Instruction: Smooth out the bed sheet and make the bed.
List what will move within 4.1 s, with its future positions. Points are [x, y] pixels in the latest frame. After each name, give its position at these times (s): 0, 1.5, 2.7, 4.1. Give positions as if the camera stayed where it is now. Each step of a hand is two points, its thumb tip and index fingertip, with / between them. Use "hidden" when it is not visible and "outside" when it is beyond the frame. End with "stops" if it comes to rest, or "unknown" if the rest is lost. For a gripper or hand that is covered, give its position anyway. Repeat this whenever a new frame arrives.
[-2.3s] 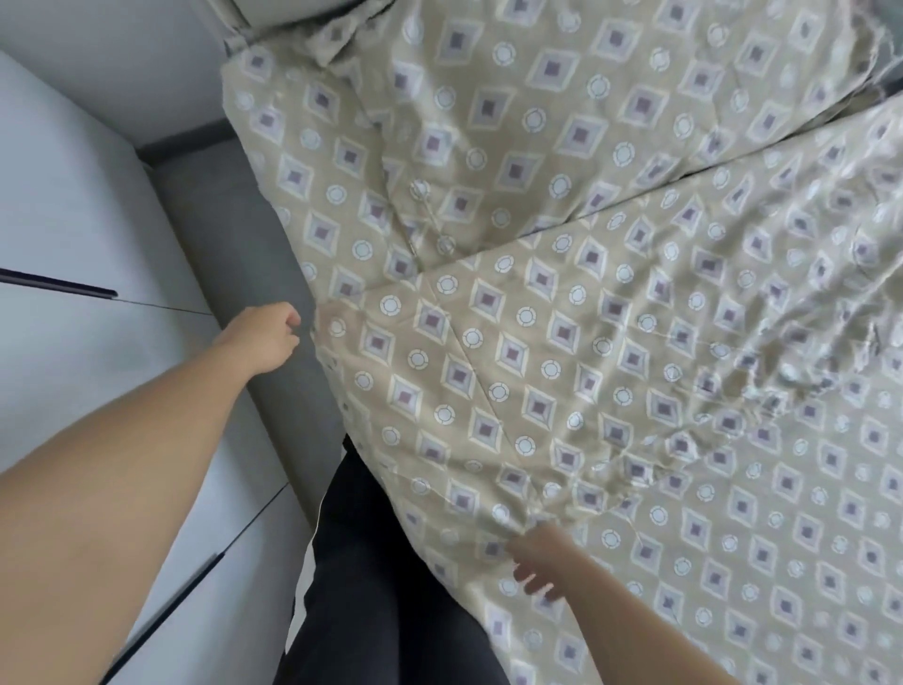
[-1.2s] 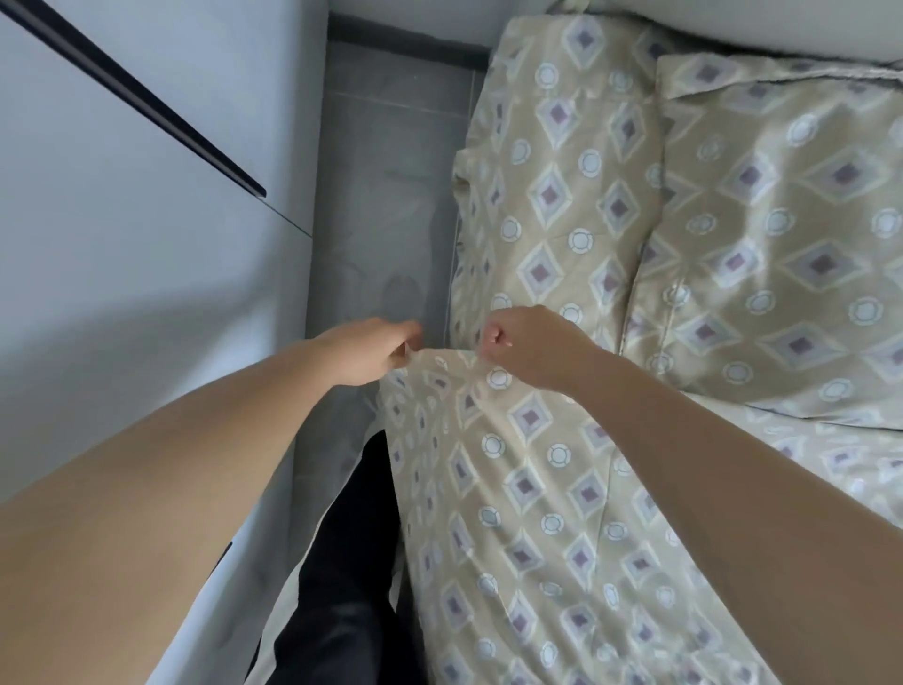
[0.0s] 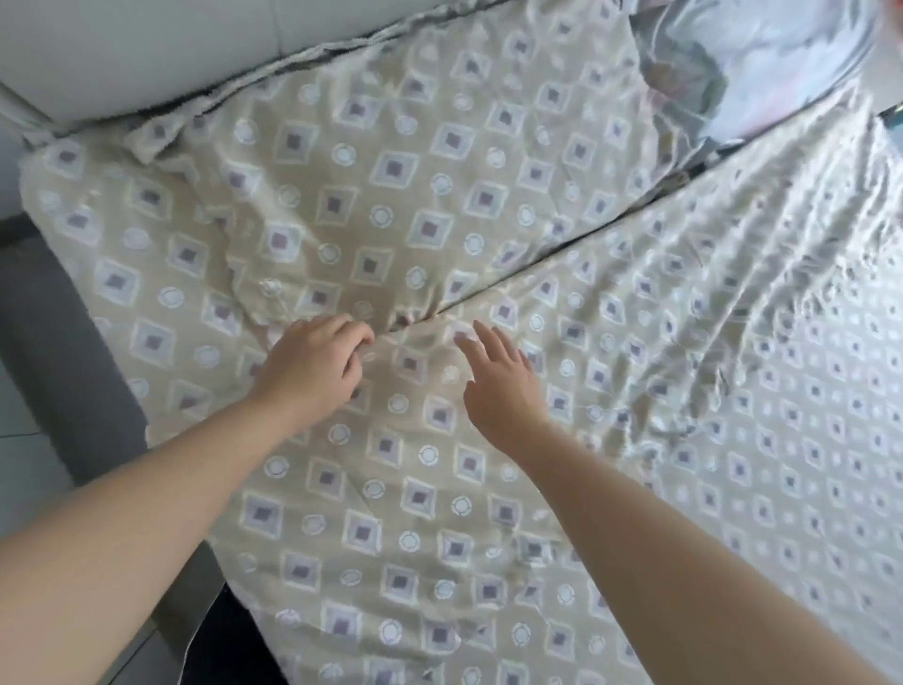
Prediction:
beige diamond-patterned bed sheet: [621, 438] [717, 397] [727, 379] [698, 398]
left hand: [351, 355]/[364, 350] [637, 298]/[638, 252] [664, 257]/[676, 223] [595, 314]/[601, 261]
right hand: [481, 378]/[458, 332] [691, 348]/[729, 350] [800, 366]/[797, 370] [687, 406]/[676, 416]

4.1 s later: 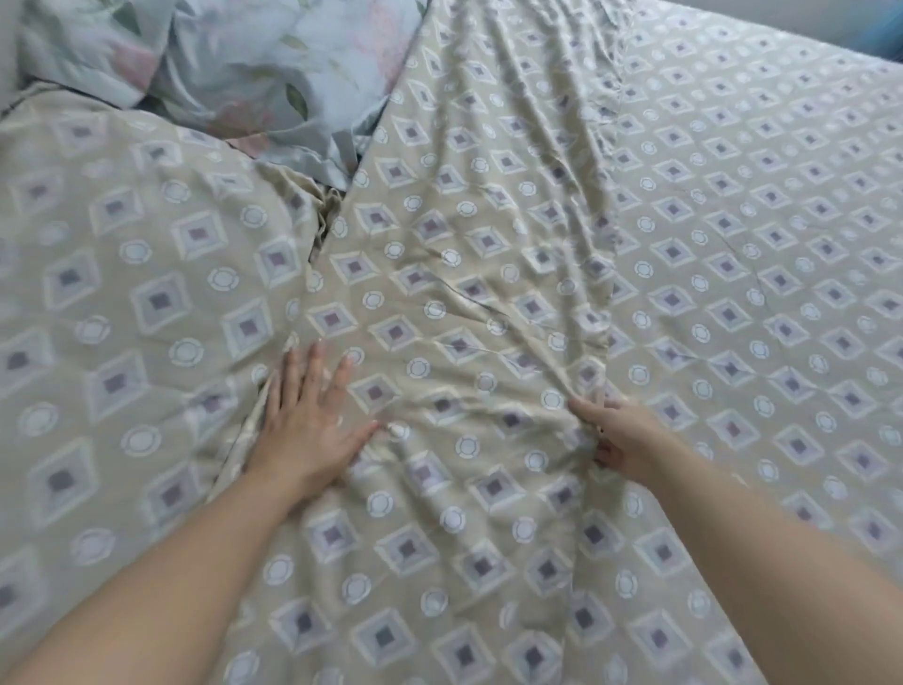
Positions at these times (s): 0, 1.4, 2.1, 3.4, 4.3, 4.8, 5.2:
beige diamond-patterned bed sheet: [593, 339] [560, 546] [485, 498] stops
beige diamond-patterned pillow: [134, 325] [134, 325] [134, 325] [135, 298] [218, 427] [220, 423] [125, 507]
left hand: [373, 417]/[340, 349] outside outside outside outside outside outside
right hand: [562, 403]/[564, 418] outside [380, 624]/[426, 540] outside [72, 297]/[73, 241] [211, 305]/[279, 325] [116, 376]/[207, 379]

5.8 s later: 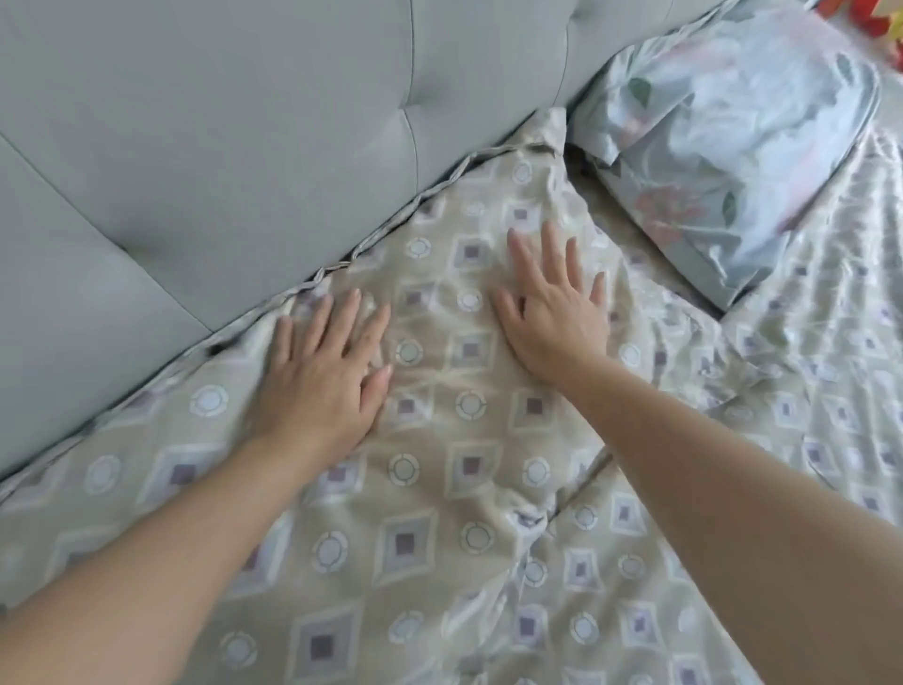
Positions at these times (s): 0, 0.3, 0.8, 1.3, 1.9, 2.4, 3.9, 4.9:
beige diamond-patterned bed sheet: [762, 494] [762, 494] [762, 494] [762, 494] outside outside outside outside
beige diamond-patterned pillow: [381, 424] [370, 438] [358, 438] [363, 449] [373, 429] [373, 429] [373, 429] [380, 522]
left hand: [385, 359]/[378, 300] [343, 400]/[332, 337] [417, 589]/[436, 504] [313, 495]/[270, 409] outside outside outside outside
right hand: [499, 285]/[516, 229] [502, 331]/[509, 275] [494, 460]/[477, 401] [521, 395]/[514, 335] outside/[606, 655] outside [571, 538]/[574, 481] [643, 465]/[653, 436]

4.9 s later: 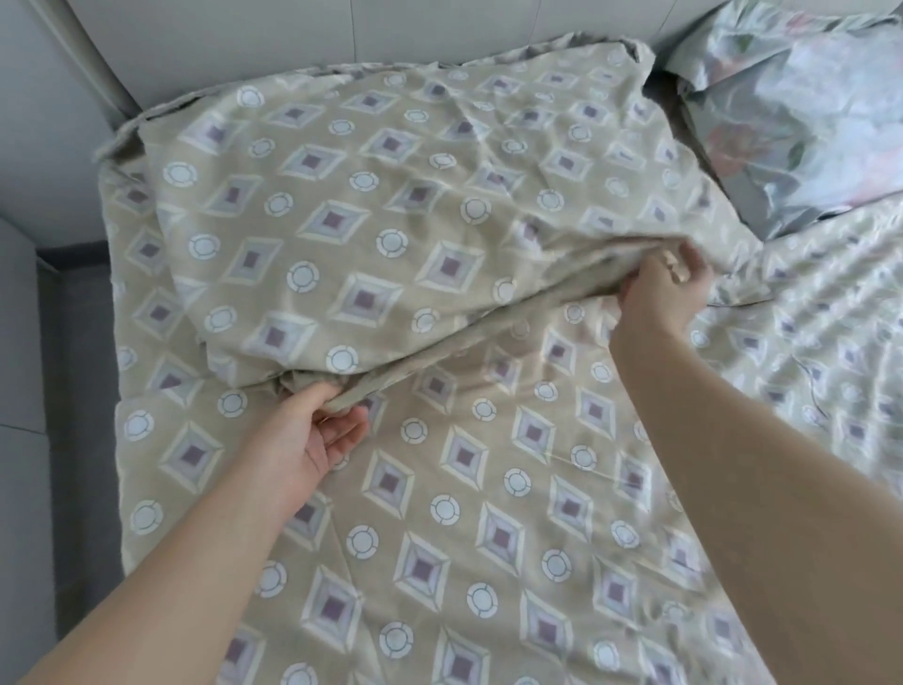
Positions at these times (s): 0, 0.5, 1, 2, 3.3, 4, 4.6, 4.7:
beige diamond-patterned bed sheet: [536, 523] [536, 523] [577, 667] outside hidden hidden outside outside
beige diamond-patterned pillow: [423, 219] [424, 222] [452, 185] stops
left hand: [345, 384]/[352, 388] [302, 386]/[306, 393] [221, 662]/[197, 582] outside unknown
right hand: [646, 273]/[663, 253] [550, 328]/[577, 291] [545, 589]/[562, 518] outside unknown

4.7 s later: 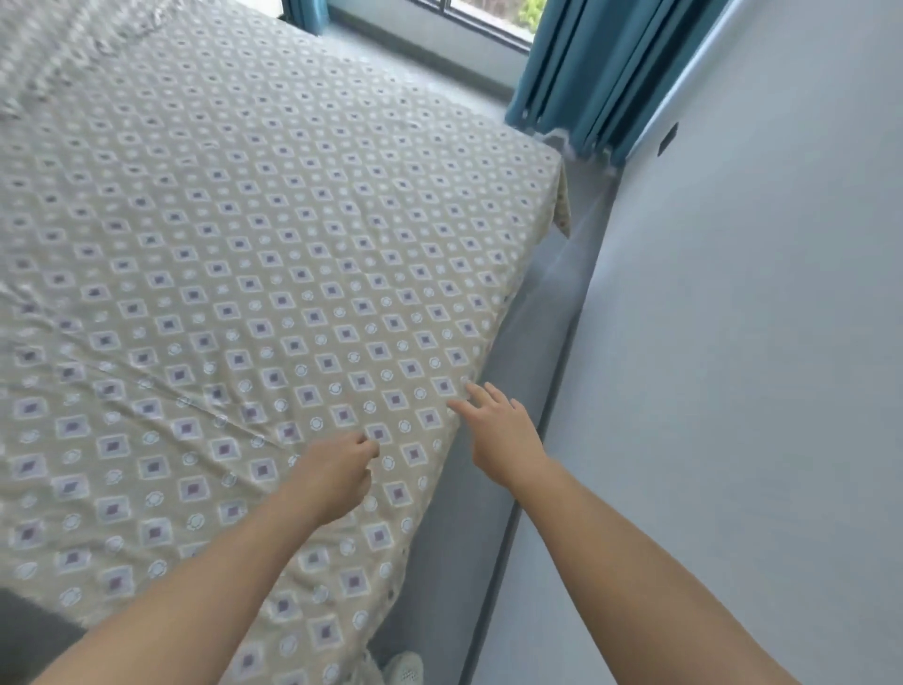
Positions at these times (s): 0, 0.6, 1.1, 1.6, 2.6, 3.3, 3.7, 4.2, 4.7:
beige diamond-patterned bed sheet: [240, 297] [240, 297] [240, 297] [189, 330] [107, 344] [120, 346] [211, 291] stops
left hand: [369, 459]/[379, 445] [354, 203]/[352, 201] [216, 325]/[218, 318] [149, 385]/[113, 368] [14, 530]/outside [56, 607]/[83, 613] [82, 479]/[56, 486] [364, 61]/[334, 55] outside
right hand: [489, 432]/[451, 392] [458, 184]/[422, 168] [306, 248]/[262, 241] [176, 333]/[149, 317] [75, 344]/[50, 324] [94, 532]/[69, 553] [131, 378]/[90, 383] [412, 43]/[383, 33] outside

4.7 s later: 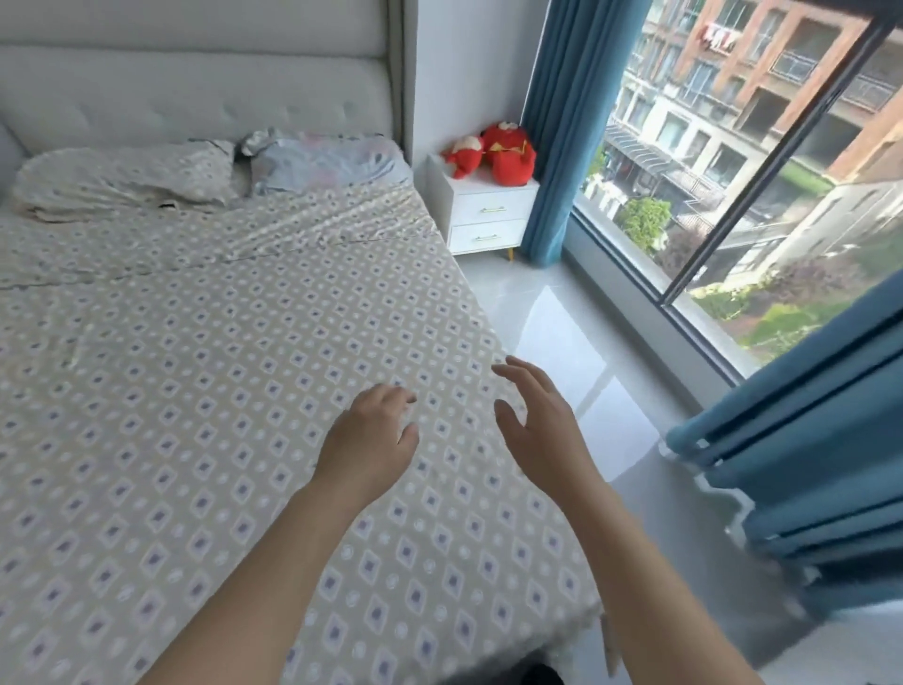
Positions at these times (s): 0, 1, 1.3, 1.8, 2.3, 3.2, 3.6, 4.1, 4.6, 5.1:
beige diamond-patterned bed sheet: [226, 410] [226, 410] [226, 410] [226, 410] [226, 410] [361, 220] [375, 216] [389, 220] [385, 223] [353, 238]
left hand: [414, 412]/[415, 387] [645, 249]/[636, 245] [635, 212]/[627, 207] [527, 140]/[523, 138] [439, 123]/[433, 124] [404, 233]/[412, 236] [423, 227]/[426, 231] [437, 233]/[444, 238] [439, 245]/[444, 246] [378, 245]/[375, 248]
right hand: [498, 400]/[491, 367] [698, 243]/[684, 233] [675, 203]/[663, 194] [567, 128]/[557, 123] [457, 110]/[448, 111] [404, 186]/[398, 186] [400, 183]/[404, 187] [413, 191]/[417, 193] [412, 187]/[411, 190] [363, 193]/[367, 198]

